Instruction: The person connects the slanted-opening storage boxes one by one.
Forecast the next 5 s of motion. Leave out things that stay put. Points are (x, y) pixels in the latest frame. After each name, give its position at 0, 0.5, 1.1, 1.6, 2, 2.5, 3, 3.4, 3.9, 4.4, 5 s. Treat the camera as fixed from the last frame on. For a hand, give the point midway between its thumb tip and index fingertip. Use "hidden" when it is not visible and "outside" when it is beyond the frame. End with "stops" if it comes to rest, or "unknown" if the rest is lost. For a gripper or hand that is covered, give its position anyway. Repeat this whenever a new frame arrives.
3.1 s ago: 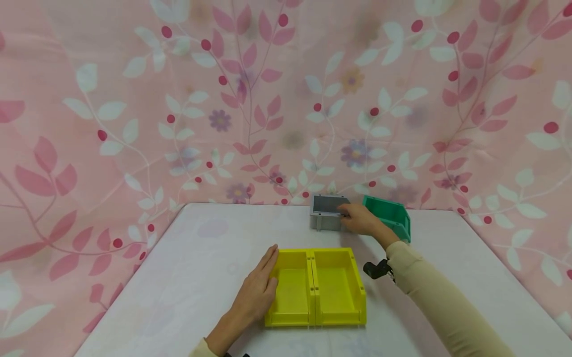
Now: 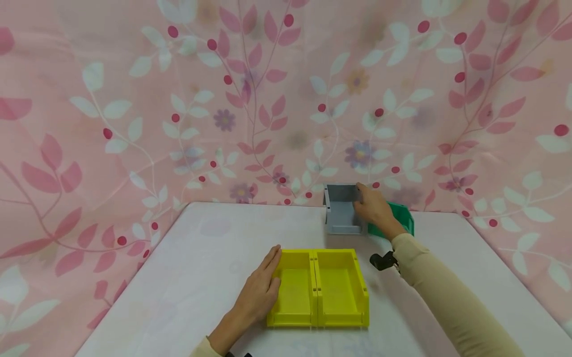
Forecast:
gray storage box: (344, 209) (348, 208) (353, 210) (357, 214) (361, 219) (365, 223) (370, 230) (375, 233) (380, 240) (384, 247) (388, 254)
right hand: (356, 193) (360, 191) (365, 191) (368, 195) (371, 198) (375, 202) (381, 207) (386, 211) (392, 216) (395, 225) (399, 232)

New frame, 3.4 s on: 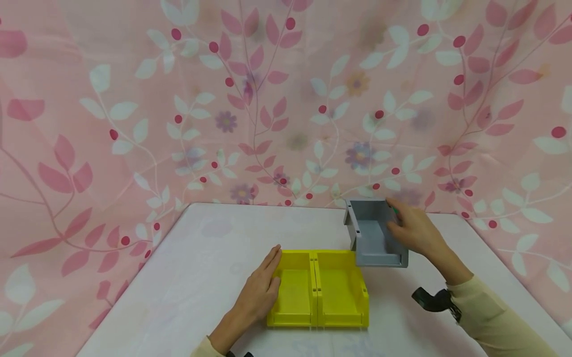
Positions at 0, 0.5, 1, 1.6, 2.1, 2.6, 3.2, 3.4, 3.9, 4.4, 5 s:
gray storage box: (375, 233) (380, 240) (384, 247) (388, 254) (390, 262) (391, 267) (391, 272) (390, 274) (390, 276) (389, 278) (389, 281)
right hand: (386, 211) (392, 217) (395, 225) (399, 232) (401, 240) (402, 245) (400, 250) (399, 252) (399, 254) (398, 255) (354, 241)

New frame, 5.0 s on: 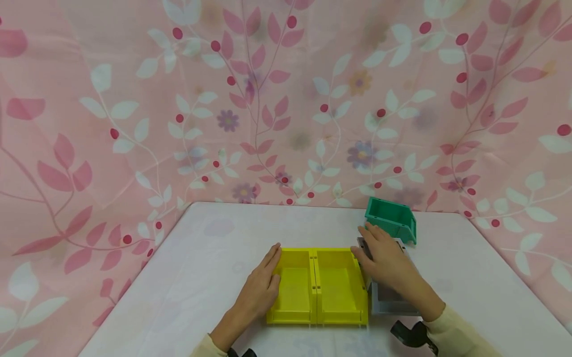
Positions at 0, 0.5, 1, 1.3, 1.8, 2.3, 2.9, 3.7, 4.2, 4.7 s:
gray storage box: (391, 280) (391, 279) (391, 280) (390, 280) (387, 285) (386, 286) (381, 287) (369, 285) (362, 283) (359, 283)
joined pair of yellow storage boxes: (316, 287) (316, 287) (316, 287) (316, 287) (316, 287) (312, 287) (308, 286) (297, 284) (291, 282) (290, 282)
left hand: (277, 261) (277, 261) (275, 261) (275, 260) (275, 260) (274, 260) (270, 260) (260, 258) (255, 257) (253, 257)
right hand: (356, 240) (345, 242) (343, 243) (342, 245) (337, 253) (336, 255) (332, 255) (322, 254) (319, 251) (344, 228)

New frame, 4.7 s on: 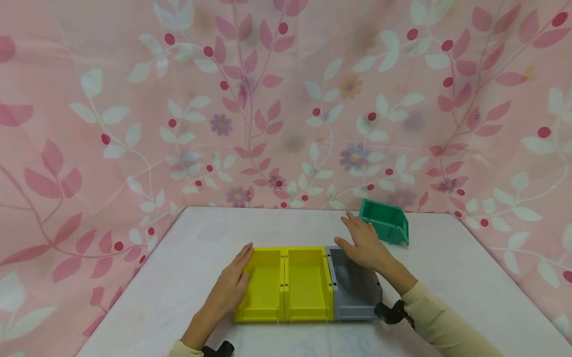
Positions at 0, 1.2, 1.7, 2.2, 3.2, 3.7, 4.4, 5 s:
gray storage box: (354, 285) (354, 285) (354, 285) (354, 285) (350, 282) (346, 278) (343, 273) (343, 273)
joined pair of yellow storage boxes: (284, 285) (284, 285) (284, 285) (284, 285) (281, 283) (279, 279) stops
right hand: (338, 230) (381, 203) (388, 210) (391, 218) (399, 218) (402, 216) (403, 217) (407, 221)

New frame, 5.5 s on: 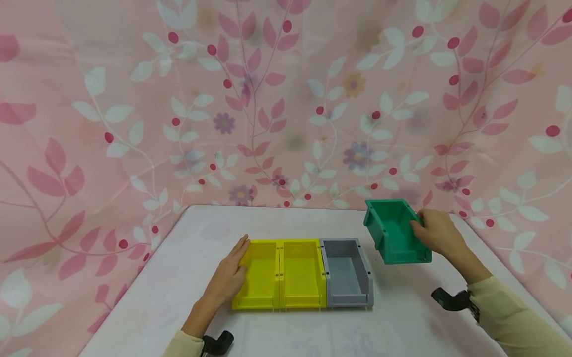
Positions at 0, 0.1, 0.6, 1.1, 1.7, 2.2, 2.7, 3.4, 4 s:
green storage box: (397, 231) (397, 233) (398, 241) (398, 246) (397, 253) (396, 256) (394, 258) stops
right hand: (415, 227) (415, 228) (416, 234) (417, 239) (415, 245) (412, 249) (412, 252) (411, 256) (379, 228)

